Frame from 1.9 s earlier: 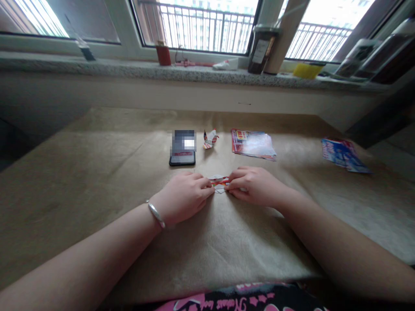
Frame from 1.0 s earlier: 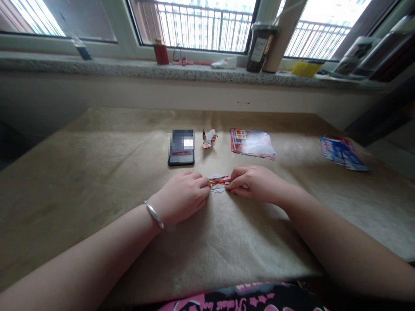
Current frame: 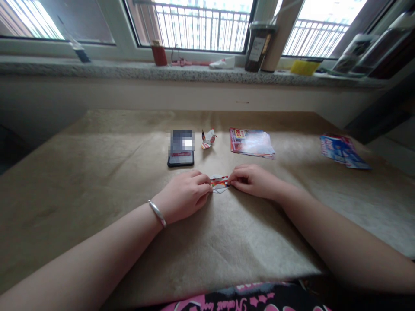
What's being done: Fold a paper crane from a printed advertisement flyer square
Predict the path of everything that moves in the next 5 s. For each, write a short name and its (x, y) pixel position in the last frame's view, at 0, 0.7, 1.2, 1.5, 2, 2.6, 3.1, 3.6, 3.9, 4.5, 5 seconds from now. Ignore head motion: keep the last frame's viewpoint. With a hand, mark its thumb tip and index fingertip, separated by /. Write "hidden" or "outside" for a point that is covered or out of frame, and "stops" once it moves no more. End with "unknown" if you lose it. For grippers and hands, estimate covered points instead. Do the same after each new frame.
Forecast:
left hand: (210, 192)/(212, 194) (207, 191)/(213, 178) (207, 191)/(214, 175) (206, 191)/(216, 174) (205, 189)/(218, 174) (208, 190)/(214, 188) stops
right hand: (233, 183)/(229, 187) (225, 189)/(221, 179) (224, 190)/(220, 177) (222, 184)/(219, 174) (226, 185)/(223, 183) (224, 186)/(223, 185) (223, 189)/(224, 189) stops

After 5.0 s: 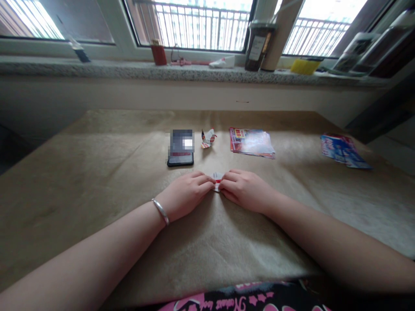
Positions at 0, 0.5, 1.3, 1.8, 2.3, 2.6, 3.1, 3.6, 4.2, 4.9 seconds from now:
right hand: (222, 190)/(222, 191) (222, 188)/(221, 189) (220, 187)/(219, 187) (220, 185)/(224, 185) (219, 183)/(223, 184) (220, 182)/(223, 183) (224, 186)/(224, 187) (224, 185)/(225, 186) (226, 185)/(227, 187) (219, 184)/(224, 185)

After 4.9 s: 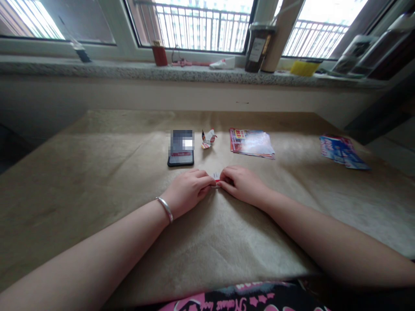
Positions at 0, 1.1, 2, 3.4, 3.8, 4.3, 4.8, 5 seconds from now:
right hand: (219, 184)/(224, 184) (222, 184)/(221, 186) (226, 187)/(225, 188) (228, 188)/(222, 188) (230, 188)/(226, 190) (231, 188)/(228, 190) stops

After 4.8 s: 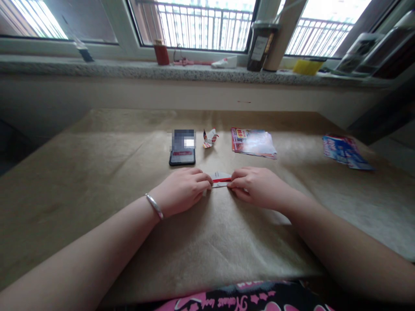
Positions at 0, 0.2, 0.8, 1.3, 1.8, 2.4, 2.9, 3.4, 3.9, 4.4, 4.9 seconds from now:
left hand: (205, 189)/(210, 191) (203, 187)/(210, 191) (207, 190)/(207, 192) (211, 192)/(219, 187) (213, 192)/(220, 187) (211, 189)/(218, 188) (208, 186)/(214, 185) (209, 185)/(212, 181) (215, 197)/(216, 181) (208, 199)/(216, 182) (201, 190)/(218, 181)
right hand: (234, 189)/(231, 191) (235, 188)/(231, 191) (235, 188)/(231, 190) (234, 187)/(232, 190) (230, 188)/(228, 189) (227, 185)/(226, 185) (230, 184)/(225, 185) (229, 185)/(219, 184) (226, 183)/(220, 183) (224, 186)/(218, 182) (223, 189)/(219, 186)

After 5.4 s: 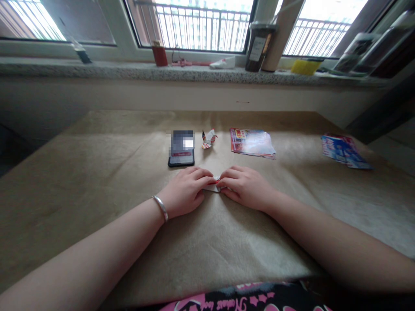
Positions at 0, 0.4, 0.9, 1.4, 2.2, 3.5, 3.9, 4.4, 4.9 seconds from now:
left hand: (201, 191)/(217, 184) (209, 190)/(215, 188) (209, 189)/(210, 189) (209, 190)/(210, 192) (211, 190)/(209, 191) (208, 189)/(213, 188) (208, 189)/(218, 186) (210, 189)/(216, 186) (210, 189)/(215, 188)

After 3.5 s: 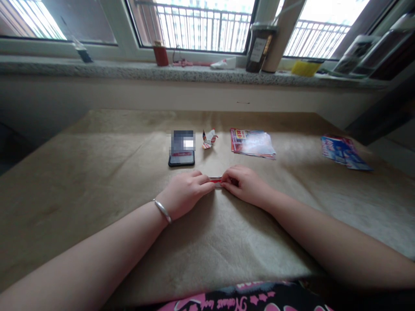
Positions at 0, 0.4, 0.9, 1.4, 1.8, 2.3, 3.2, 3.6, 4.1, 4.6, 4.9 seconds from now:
left hand: (209, 189)/(214, 188) (209, 189)/(219, 186) (210, 189)/(217, 186) (211, 189)/(216, 188) (209, 190)/(213, 188) (209, 190)/(208, 190) (205, 189)/(206, 192) (206, 194)/(207, 195) (209, 195)/(216, 188) (208, 192)/(206, 194) (206, 193)/(207, 193)
right hand: (223, 184)/(224, 185) (229, 185)/(224, 186) (226, 186)/(224, 188) (227, 186)/(224, 188) (228, 186)/(226, 189) (228, 186)/(226, 189) (230, 187)/(227, 189) (229, 187)/(226, 189) (230, 187)/(227, 189) (232, 188)/(230, 191) (233, 188)/(230, 192)

